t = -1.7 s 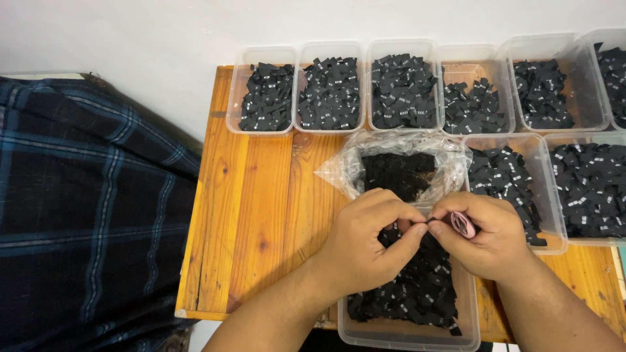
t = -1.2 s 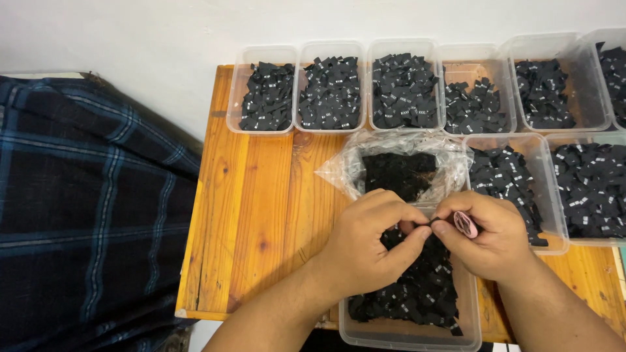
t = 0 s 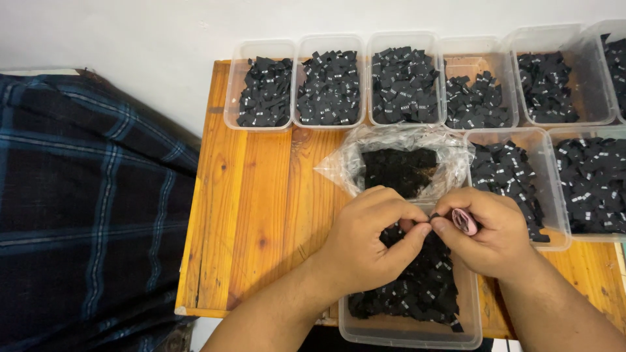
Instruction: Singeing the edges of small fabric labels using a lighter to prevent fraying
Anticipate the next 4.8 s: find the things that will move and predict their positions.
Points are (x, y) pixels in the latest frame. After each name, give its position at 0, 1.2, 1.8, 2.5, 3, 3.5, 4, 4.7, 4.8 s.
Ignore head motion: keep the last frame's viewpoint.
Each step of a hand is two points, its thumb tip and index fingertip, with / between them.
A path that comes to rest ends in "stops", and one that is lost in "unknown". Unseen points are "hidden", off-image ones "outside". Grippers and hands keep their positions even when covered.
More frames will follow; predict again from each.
pink-handled thread snips: (465, 222) (463, 222) (463, 222) (463, 222) (463, 221) (464, 225) (470, 225) (481, 227) (484, 227)

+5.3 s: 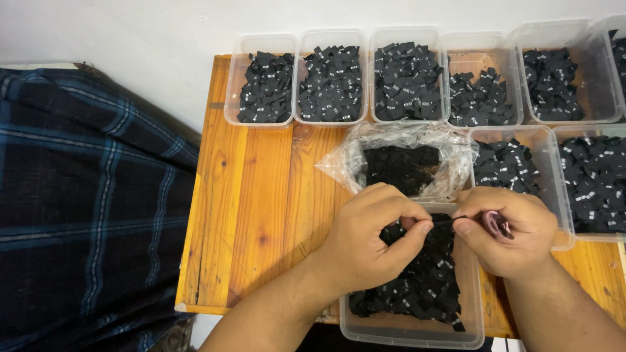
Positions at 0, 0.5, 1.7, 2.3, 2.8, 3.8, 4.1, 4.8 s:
pink-handled thread snips: (497, 226) (494, 216) (484, 212) (483, 218) (473, 220) (450, 215) stops
small black fabric label: (438, 218) (435, 217) (427, 206) (435, 214) (427, 214) (416, 193) stops
left hand: (429, 221)/(426, 228) (424, 220)/(423, 231) (424, 213)/(426, 218) (422, 213)/(427, 205) (416, 212)/(413, 214) (411, 196)/(415, 190) stops
right hand: (454, 219)/(458, 216) (457, 211)/(459, 208) (449, 212)/(451, 178) (445, 220)/(446, 217) (436, 221)/(432, 210) (440, 217)/(431, 203) (435, 217)/(427, 205) (435, 218)/(425, 207)

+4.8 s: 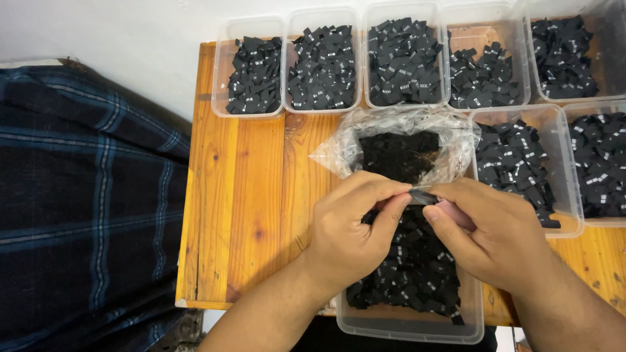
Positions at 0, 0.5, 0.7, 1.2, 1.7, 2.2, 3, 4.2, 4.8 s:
pink-handled thread snips: (445, 207) (445, 208) (445, 208) (446, 208) (455, 201) (458, 200) (451, 203) (440, 203) (441, 203)
small black fabric label: (410, 192) (410, 194) (409, 194) (410, 193) (408, 185) (389, 180) (390, 181) (402, 184) (403, 185)
left hand: (407, 193)/(410, 188) (406, 194)/(409, 190) (406, 195)/(410, 191) (408, 195)/(411, 193) (402, 191)/(405, 184) (388, 186)/(386, 173) (394, 185)/(390, 181) (401, 189)/(396, 183) (402, 190)/(397, 186)
right hand: (432, 210)/(422, 199) (432, 209)/(427, 204) (434, 210)/(427, 203) (433, 208)/(426, 200) (443, 199)/(438, 192) (435, 211)/(440, 178) (440, 210)/(426, 179) (431, 207)/(412, 190) (432, 207)/(413, 191)

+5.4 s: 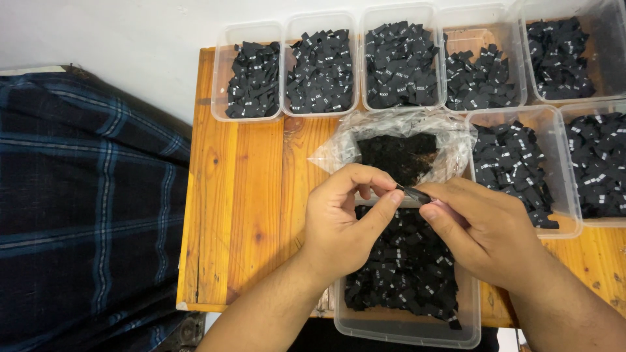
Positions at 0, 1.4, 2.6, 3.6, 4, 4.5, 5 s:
pink-handled thread snips: (437, 205) (439, 204) (440, 205) (447, 204) (451, 203) (451, 201) (446, 204)
right hand: (427, 207)/(410, 193) (431, 206)/(415, 193) (432, 208)/(413, 197) (431, 212)/(422, 179) (435, 209)/(432, 176) (436, 208)/(432, 176) (434, 211)/(425, 187)

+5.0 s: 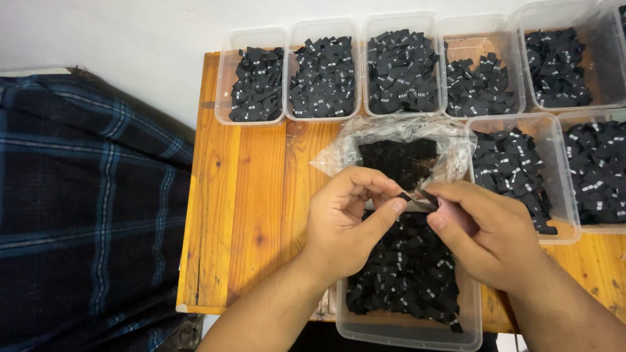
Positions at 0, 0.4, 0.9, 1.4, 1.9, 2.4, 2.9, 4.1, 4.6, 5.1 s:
left hand: (401, 202)/(393, 189) (404, 205)/(398, 193) (405, 206)/(401, 196) (404, 207)/(401, 192) (405, 208)/(402, 191) (406, 208)/(403, 191) (405, 209)/(404, 192) (408, 209)/(407, 194) stops
right hand: (434, 215)/(426, 191) (432, 218)/(416, 196) (431, 220)/(415, 198) (431, 220)/(414, 199) (430, 219)/(412, 201) (432, 216)/(416, 200) stops

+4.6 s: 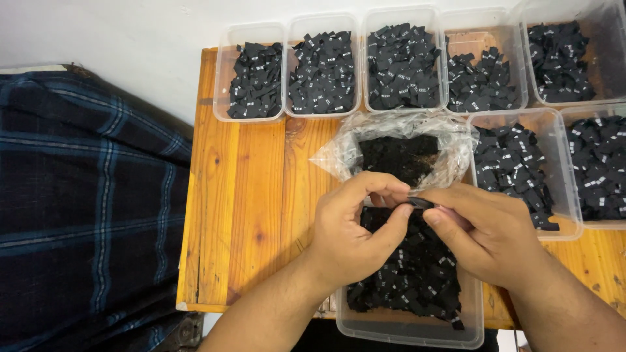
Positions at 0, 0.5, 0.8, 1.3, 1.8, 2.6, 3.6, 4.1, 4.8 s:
left hand: (407, 205)/(407, 191) (406, 200)/(410, 193) (411, 201)/(412, 196) (406, 201)/(408, 207) (403, 203)/(402, 211) (402, 194)/(404, 198) (410, 201)/(411, 205) stops

